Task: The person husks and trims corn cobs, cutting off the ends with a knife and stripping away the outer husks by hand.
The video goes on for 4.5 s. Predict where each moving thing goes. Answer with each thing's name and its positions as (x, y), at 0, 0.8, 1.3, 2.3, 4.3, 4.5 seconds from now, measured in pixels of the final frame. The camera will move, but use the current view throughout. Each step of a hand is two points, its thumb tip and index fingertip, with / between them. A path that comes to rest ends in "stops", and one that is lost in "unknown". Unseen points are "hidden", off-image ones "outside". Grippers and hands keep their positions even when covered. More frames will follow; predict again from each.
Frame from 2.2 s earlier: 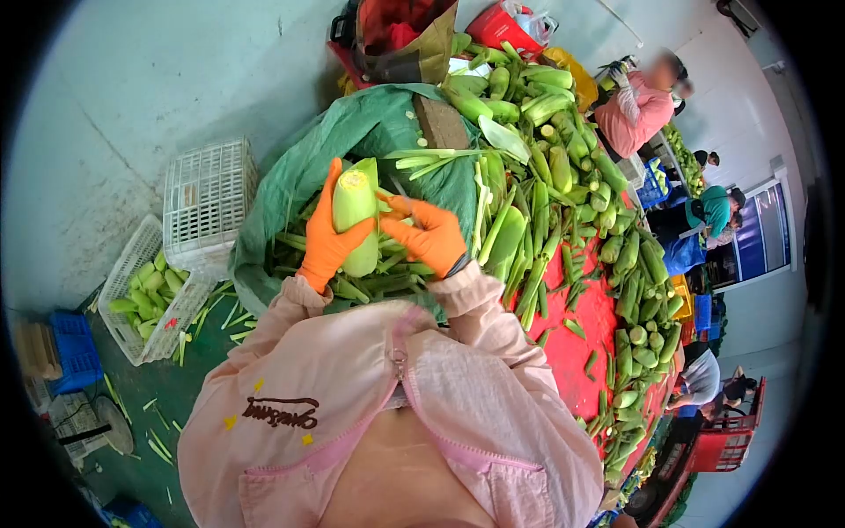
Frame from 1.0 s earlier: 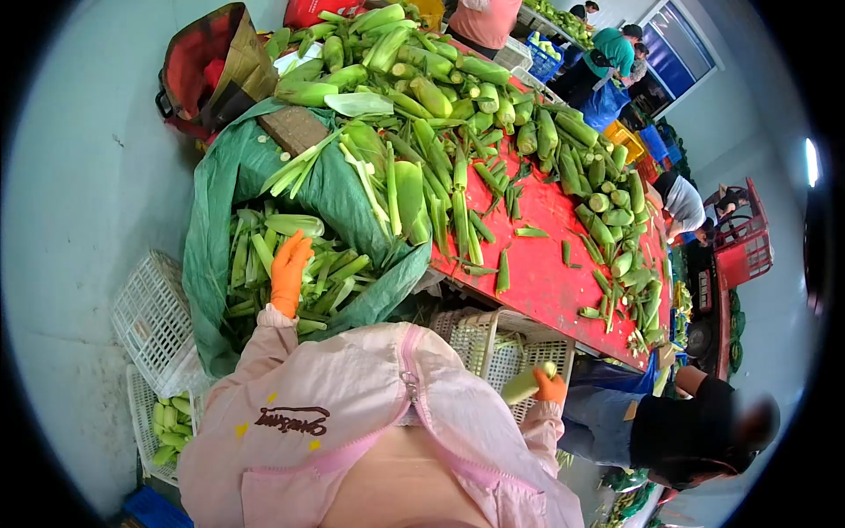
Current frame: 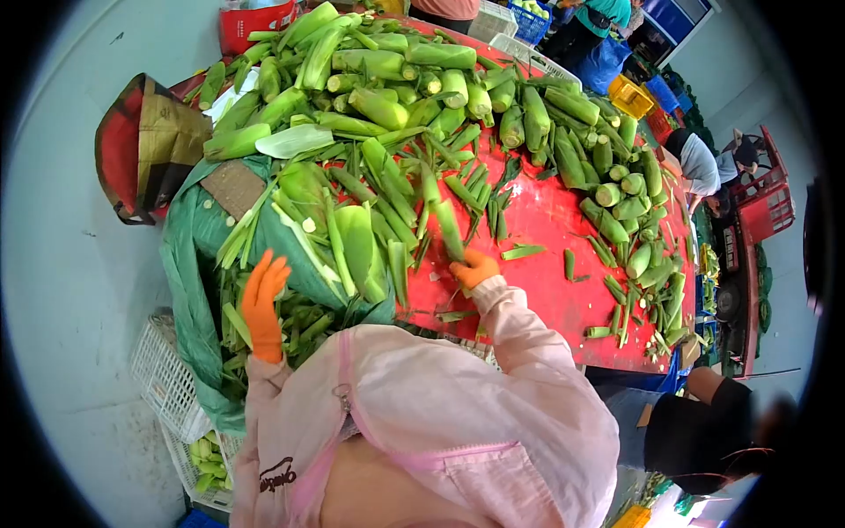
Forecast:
bunch of loose green husks: (429, 211) (389, 193) (347, 170) (259, 314) hidden hidden
brown tote bag with red lining: (149, 148) (149, 148) (149, 148) (149, 148) (175, 135) (170, 129)
left hand: (270, 274)/(272, 255) (383, 160)/(352, 151) (329, 144)/(325, 129) (220, 289)/(218, 278) (164, 168)/(163, 174) (159, 176)/(160, 184)
right hand: (452, 263)/(455, 251) (399, 182)/(401, 181) (342, 173)/(337, 157) (326, 195)/(329, 191) (240, 198)/(220, 178) (240, 197)/(218, 179)

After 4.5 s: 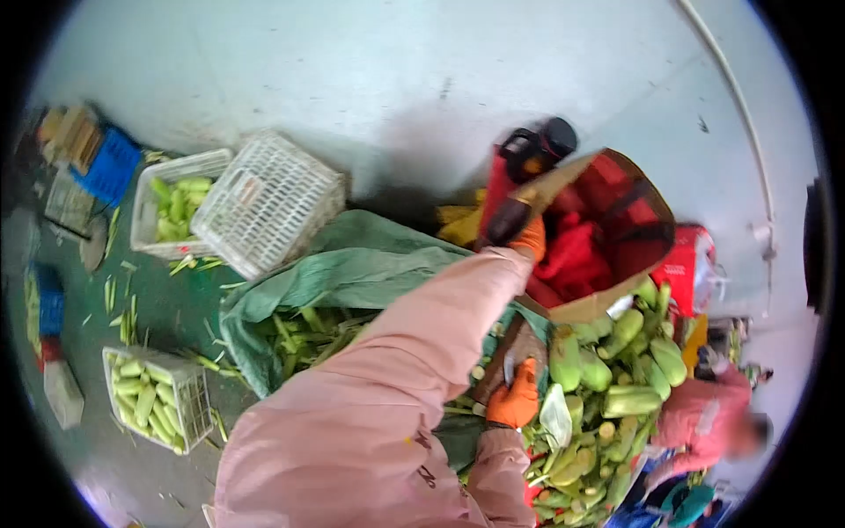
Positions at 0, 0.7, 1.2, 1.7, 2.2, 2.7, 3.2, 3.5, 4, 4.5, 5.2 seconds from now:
knife with wooden handle: (510, 371) (509, 369) (509, 370) (508, 369) (509, 368) (509, 367) (508, 367) (497, 398) (471, 455) (438, 515) outside
smartphone: hidden hidden (540, 212) (538, 223) (549, 233) (549, 233) (538, 216) (514, 238) stops
brown tote bag with red lining: (588, 235) (577, 247) (573, 251) (570, 246) (573, 248) (572, 248) (574, 241) (567, 230) stops
left hand: (527, 212)/(518, 217) (539, 247)/(530, 221) (558, 238)/(528, 190) (557, 247)/(526, 199) (559, 262)/(535, 200) (557, 263)/(536, 201) (557, 241)/(522, 189) (557, 314)/(564, 271) (304, 466)/(310, 442) (322, 454)/(332, 439) (433, 505)/(450, 500)
right hand: (507, 387)/(530, 359) (510, 384)/(527, 360) (505, 383)/(534, 359) (504, 383)/(534, 359) (504, 383)/(535, 359) (505, 383)/(533, 360) (505, 382)/(534, 359) (508, 380)/(525, 363) (516, 363)/(533, 347) (473, 508)/(464, 480) outside/(522, 526)

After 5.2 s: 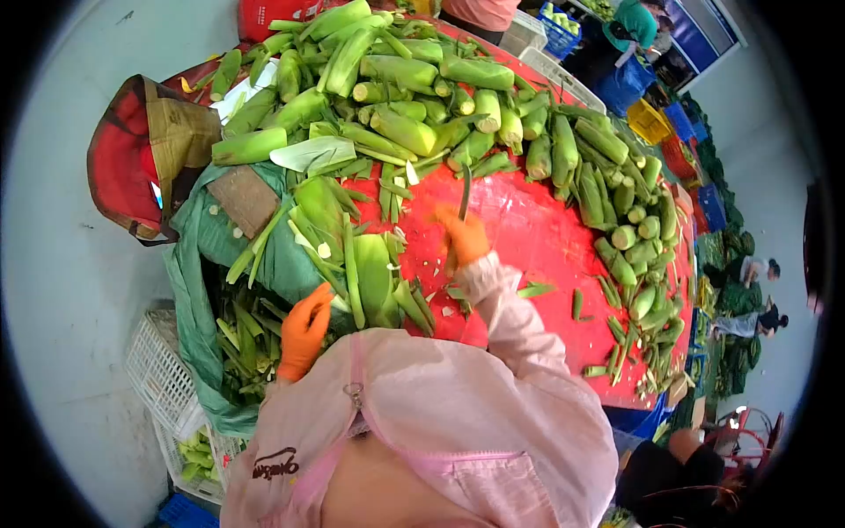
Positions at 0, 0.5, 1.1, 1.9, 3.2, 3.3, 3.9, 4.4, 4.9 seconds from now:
knife with wooden handle: (463, 211) (439, 207) (390, 199) (231, 361) (213, 357) (199, 366) (221, 354) (256, 315) (300, 283)
thick yellow-green corn cob: (403, 131) (397, 111) (334, 241) (210, 378) (208, 406) (218, 408) (226, 394) (214, 395) (209, 379)
left hand: (326, 309)/(326, 289) (315, 354)/(308, 335) (307, 304)/(255, 252) (242, 385)/(176, 359) (172, 396)/(172, 359) (188, 403)/(177, 363) (200, 390)/(198, 355) (186, 388)/(185, 364) (172, 381)/(179, 358)
right hand: (439, 208)/(431, 203) (378, 142)/(389, 106) (344, 230)/(339, 208) (218, 369)/(231, 377) (210, 373)/(216, 344) (206, 390)/(214, 368) (219, 376)/(223, 374) (235, 306)/(238, 313) (275, 276)/(287, 293)

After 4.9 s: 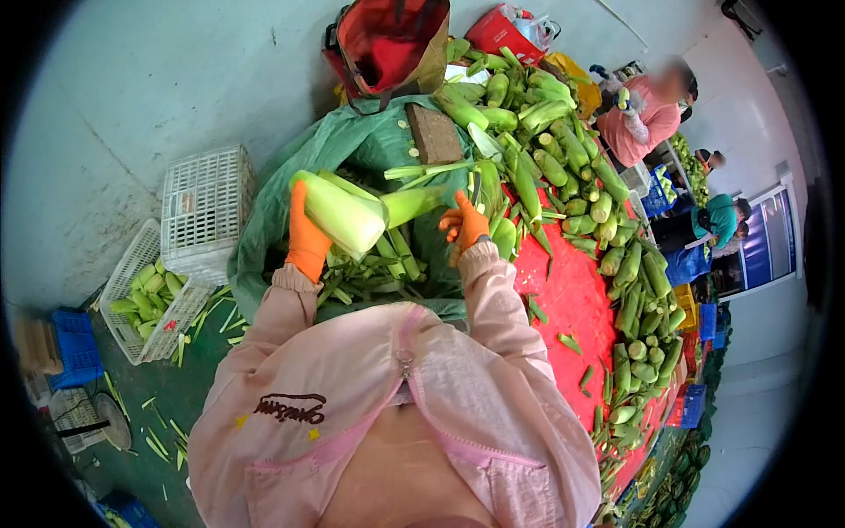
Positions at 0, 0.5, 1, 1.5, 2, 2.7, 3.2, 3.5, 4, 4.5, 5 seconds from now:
knife with wooden handle: (467, 211) (420, 234) (446, 243) (528, 365) (568, 429) (582, 321) (581, 255) (577, 242) (488, 258) (418, 253) (422, 247)
thick yellow-green corn cob: (338, 214) (370, 209) (388, 209) (517, 311) (493, 445) hidden hidden hidden hidden hidden hidden
green corn cob: (580, 224) (580, 224) (580, 224) (580, 224) (580, 224) (581, 224) (588, 232) (573, 211) (414, 199) (401, 230) (386, 235)
left hand: (299, 186)/(320, 179) (331, 173)/(358, 170) (395, 204)/(392, 170) (514, 316)/(540, 271) (480, 257)/(489, 244) (432, 251)/(430, 237) (465, 240)/(465, 224) (537, 226)/(568, 193) (394, 171)/(417, 173) (389, 204)/(407, 197) (375, 217)/(388, 217)
right hand: (457, 193)/(446, 212) (403, 231)/(391, 245) (422, 254)/(434, 210) (523, 323)/(549, 295) (556, 416)/(552, 416) (565, 222)/(574, 237) (584, 238)/(572, 241) (575, 234)/(560, 243) (472, 260)/(449, 245) (439, 251)/(421, 194) (409, 258)/(407, 211)

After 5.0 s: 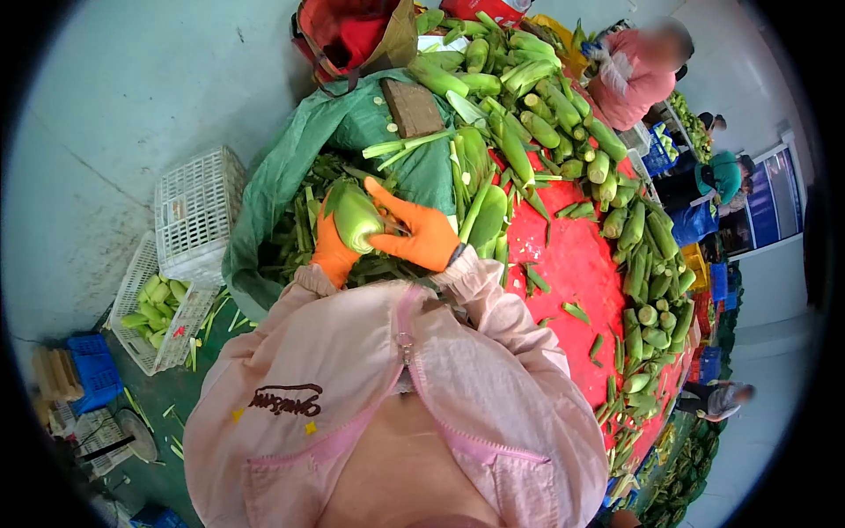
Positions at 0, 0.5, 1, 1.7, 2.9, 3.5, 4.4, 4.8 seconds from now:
knife with wooden handle: (393, 224) (389, 208) (384, 194) (393, 206) (448, 160) (398, 180) (389, 187) (391, 184)
green corn cob: (355, 216) (348, 235) (348, 214) (358, 223) (339, 231) (349, 210) (358, 227) (355, 223)
left hand: (348, 199)/(363, 197) (336, 210)/(361, 200) (321, 185)/(358, 186) (343, 199)/(356, 196) (333, 204)/(346, 201) (372, 224)/(340, 179) (365, 214)/(358, 192) (366, 213)/(352, 187)
right hand: (380, 238)/(374, 189) (404, 170)/(395, 164) (361, 215)/(363, 223) (378, 226)/(375, 221) (428, 174)/(431, 179) (372, 191)/(375, 206) (376, 199)/(386, 213) (375, 192)/(375, 206)

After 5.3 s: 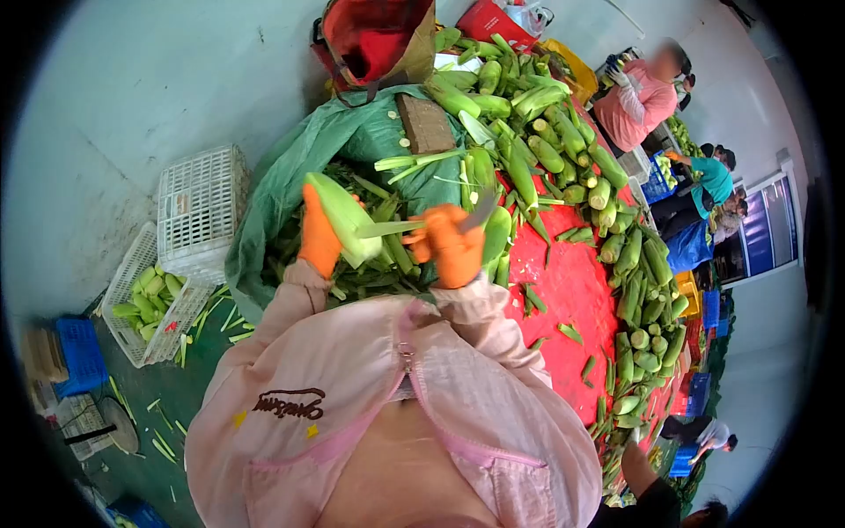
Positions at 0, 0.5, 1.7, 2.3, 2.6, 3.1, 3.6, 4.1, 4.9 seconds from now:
knife with wooden handle: (467, 224) (388, 188) (461, 233) (378, 179) (395, 175) (409, 193) (445, 191) (397, 188) (418, 192)
green corn cob: (343, 219) (359, 218) (329, 202) (359, 204) (364, 207) (362, 191) (330, 188) (366, 217) (361, 209)
left hand: (304, 186)/(342, 188) (353, 193)/(356, 187) (291, 165)/(319, 167) (347, 170)/(352, 168) (361, 179)/(365, 175) (372, 181)/(365, 168) (291, 154)/(323, 145) (352, 182)/(375, 171) (366, 188)/(367, 176)
right hand: (436, 214)/(426, 222) (371, 198)/(380, 188) (433, 230)/(423, 227) (360, 197)/(371, 177) (381, 194)/(381, 198) (386, 196)/(383, 193) (426, 196)/(427, 198) (379, 201)/(381, 201) (398, 194)/(395, 203)

